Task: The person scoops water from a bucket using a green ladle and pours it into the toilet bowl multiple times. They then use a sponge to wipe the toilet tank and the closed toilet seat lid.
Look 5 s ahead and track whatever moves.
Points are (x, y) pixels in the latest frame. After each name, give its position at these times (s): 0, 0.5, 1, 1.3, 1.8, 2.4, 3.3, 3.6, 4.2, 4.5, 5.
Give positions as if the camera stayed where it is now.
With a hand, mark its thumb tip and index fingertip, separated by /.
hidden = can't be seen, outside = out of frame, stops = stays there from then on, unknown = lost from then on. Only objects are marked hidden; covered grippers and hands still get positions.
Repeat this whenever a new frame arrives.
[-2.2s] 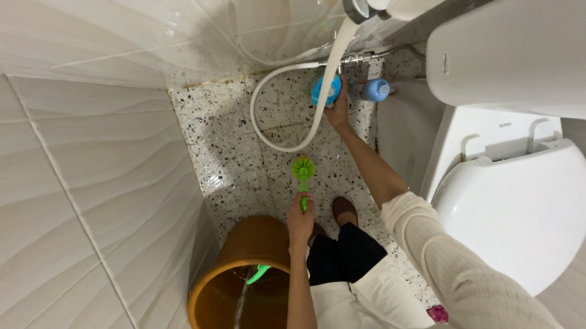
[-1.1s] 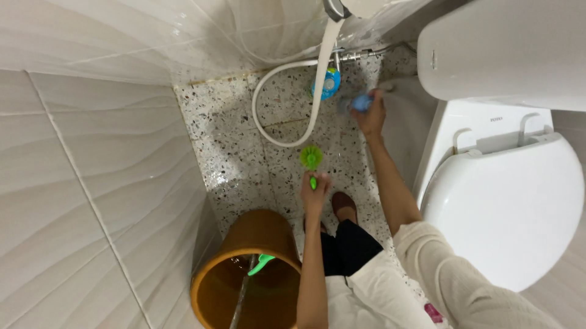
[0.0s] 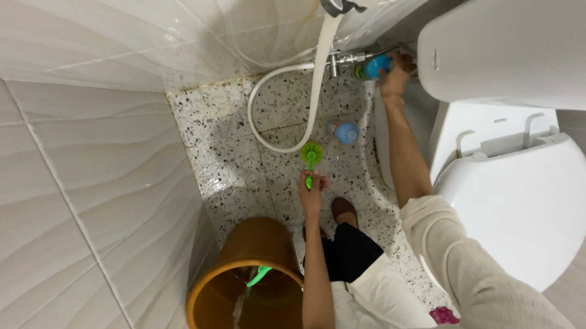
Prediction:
green toilet brush: (310, 164) (306, 169) (302, 187) (318, 187) (381, 264) (335, 285) (331, 290) (350, 271) (340, 205) (349, 181) (341, 134)
bright blue cleaner bottle: (375, 67) (380, 90) stops
light blue bottle with red label: (344, 133) (344, 133) (356, 171) (411, 271) outside outside outside outside outside outside outside
left hand: (316, 171)/(318, 178) (317, 176)/(319, 178) (339, 212)/(324, 205) (372, 261)/(356, 244) outside outside outside outside (453, 311)/(421, 267) (437, 239)/(409, 212) (386, 134)/(382, 125)
right hand: (381, 71)/(389, 55) (376, 124)/(382, 94) (349, 177)/(351, 161) (379, 272)/(401, 232) outside outside outside outside outside outside outside

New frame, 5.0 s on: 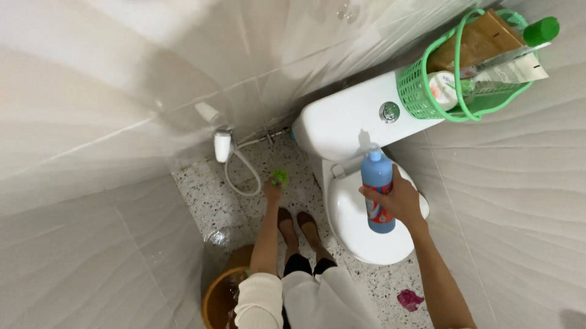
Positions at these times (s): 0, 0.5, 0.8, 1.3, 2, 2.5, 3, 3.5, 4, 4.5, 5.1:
green toilet brush: (278, 179) (274, 153) (275, 144) (278, 148) stops
light blue bottle with red label: (378, 193) (372, 176) (382, 170) (385, 172) (400, 198) (398, 218) (404, 236) (401, 303) (380, 312) (370, 268) (310, 222)
left hand: (279, 177)/(276, 172) (289, 152)/(284, 147) (288, 139)/(270, 131) (287, 154)/(273, 143) (288, 227)/(290, 231) (317, 270)/(303, 256) (308, 296)/(292, 282) (286, 323)/(276, 309) outside/(273, 316) (271, 319)/(265, 307) (285, 287)/(278, 279)
right hand: (362, 192)/(387, 165) (359, 181)/(378, 162) (365, 175)/(384, 158) (368, 173)/(388, 158) (384, 193)/(398, 171) (388, 208)/(389, 197) (389, 230)/(391, 215) (389, 291)/(392, 281) (369, 302)/(383, 295) (362, 262)/(370, 249) (303, 229)/(315, 208)

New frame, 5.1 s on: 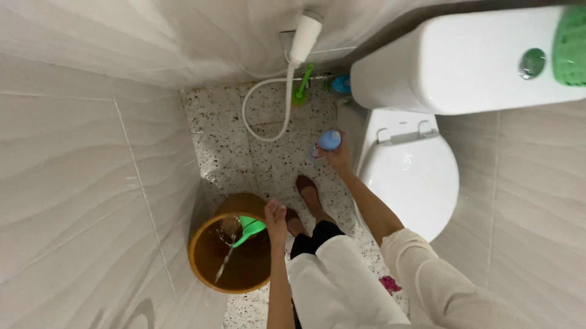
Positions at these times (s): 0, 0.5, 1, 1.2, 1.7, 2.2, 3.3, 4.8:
light blue bottle with red label: (327, 143) (315, 105) (320, 107) (309, 123) stops
orange-brown bucket: (234, 247) (234, 247) (234, 247) (234, 247) (234, 247) (224, 263) (194, 211) (194, 211)
left hand: (283, 207)/(275, 199) (274, 195)/(268, 190) (277, 209)/(269, 204) (279, 229)/(271, 225) (271, 302)/(264, 299) outside/(233, 326) (273, 298)/(269, 287) (336, 295)/(337, 289)
right hand: (316, 150)/(335, 129) (307, 107)/(321, 91) (314, 116)/(333, 100) (308, 139)/(316, 125) (267, 255)/(268, 242) (249, 249)/(252, 240) (296, 309)/(299, 305) (303, 308)/(306, 305)

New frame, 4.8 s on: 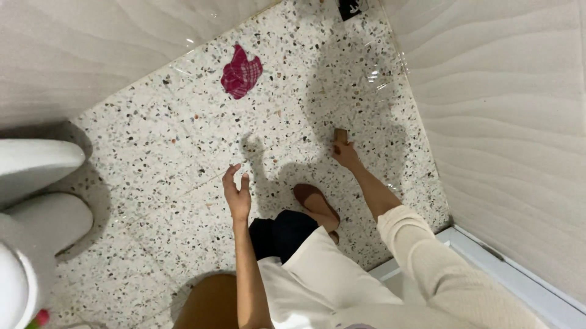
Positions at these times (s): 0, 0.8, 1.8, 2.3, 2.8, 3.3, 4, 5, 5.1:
wooden scrub brush: (341, 139) outside hidden hidden hidden hidden hidden hidden hidden
left hand: (245, 174)/(238, 166) outside outside outside unknown
right hand: (331, 155)/(332, 143) outside unknown

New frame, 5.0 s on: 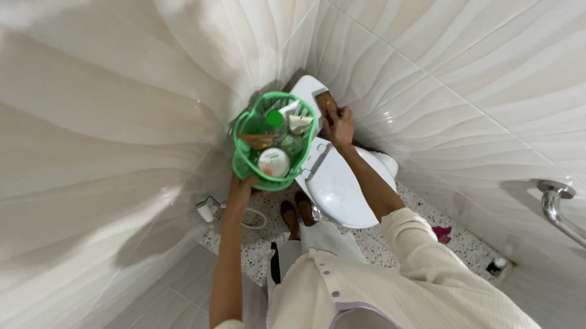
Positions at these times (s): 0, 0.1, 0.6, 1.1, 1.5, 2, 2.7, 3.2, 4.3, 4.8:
wooden scrub brush: (328, 104) (307, 116) (321, 82) (276, 124) (272, 130) (281, 117) (285, 139) (312, 131) (312, 91) (307, 116)
green basket of toiletries: (274, 142) (264, 160) (252, 196) (248, 200) (246, 199) (241, 201) (241, 198) (246, 191) (280, 139) (303, 97)
left hand: (256, 175)/(251, 160) (249, 195)/(242, 181) (240, 230)/(231, 217) (238, 232)/(230, 220) (238, 233)/(231, 224) (235, 238)/(226, 226) (232, 234)/(226, 223) (234, 225)/(230, 216) (260, 173)/(256, 158) (276, 133)/(276, 121)
right hand: (320, 126)/(321, 107) (315, 125)/(316, 106) (313, 102)/(308, 86) (289, 128)/(277, 112) (284, 140)/(270, 124) (281, 132)/(280, 112) (289, 155)/(282, 136) (314, 144)/(318, 131) (320, 100)/(324, 80) (310, 144)/(309, 129)

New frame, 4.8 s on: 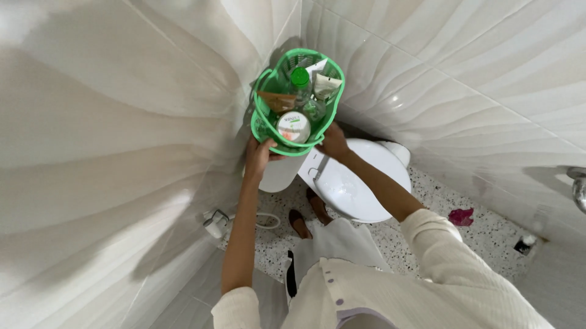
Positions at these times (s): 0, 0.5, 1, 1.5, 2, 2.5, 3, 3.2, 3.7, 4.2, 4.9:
wooden scrub brush: (306, 117) (302, 144) (288, 170) (323, 157) (322, 170) (335, 153) (327, 161) (337, 145) (328, 153) (320, 171) (309, 193)
green basket of toiletries: (298, 101) (304, 83) (304, 90) (323, 96) stops
left hand: (274, 141)/(273, 128) (281, 118)/(281, 107) (283, 122)/(277, 107) (283, 138)/(269, 130) (306, 172)/(303, 159) (308, 181)/(305, 169) (308, 182)/(306, 172) (310, 179)/(307, 171) (312, 179)/(310, 170) (314, 176)/(313, 167) (309, 173)/(309, 165)
right hand: (311, 146)/(309, 130) (303, 157)/(302, 144) (290, 189)/(284, 176) (315, 169)/(326, 155) (318, 173)/(323, 168) (328, 164)/(339, 153) (328, 159)/(334, 155) (332, 153)/(341, 145) (329, 152)/(333, 147) (320, 168)/(320, 166) (308, 191)/(308, 192)

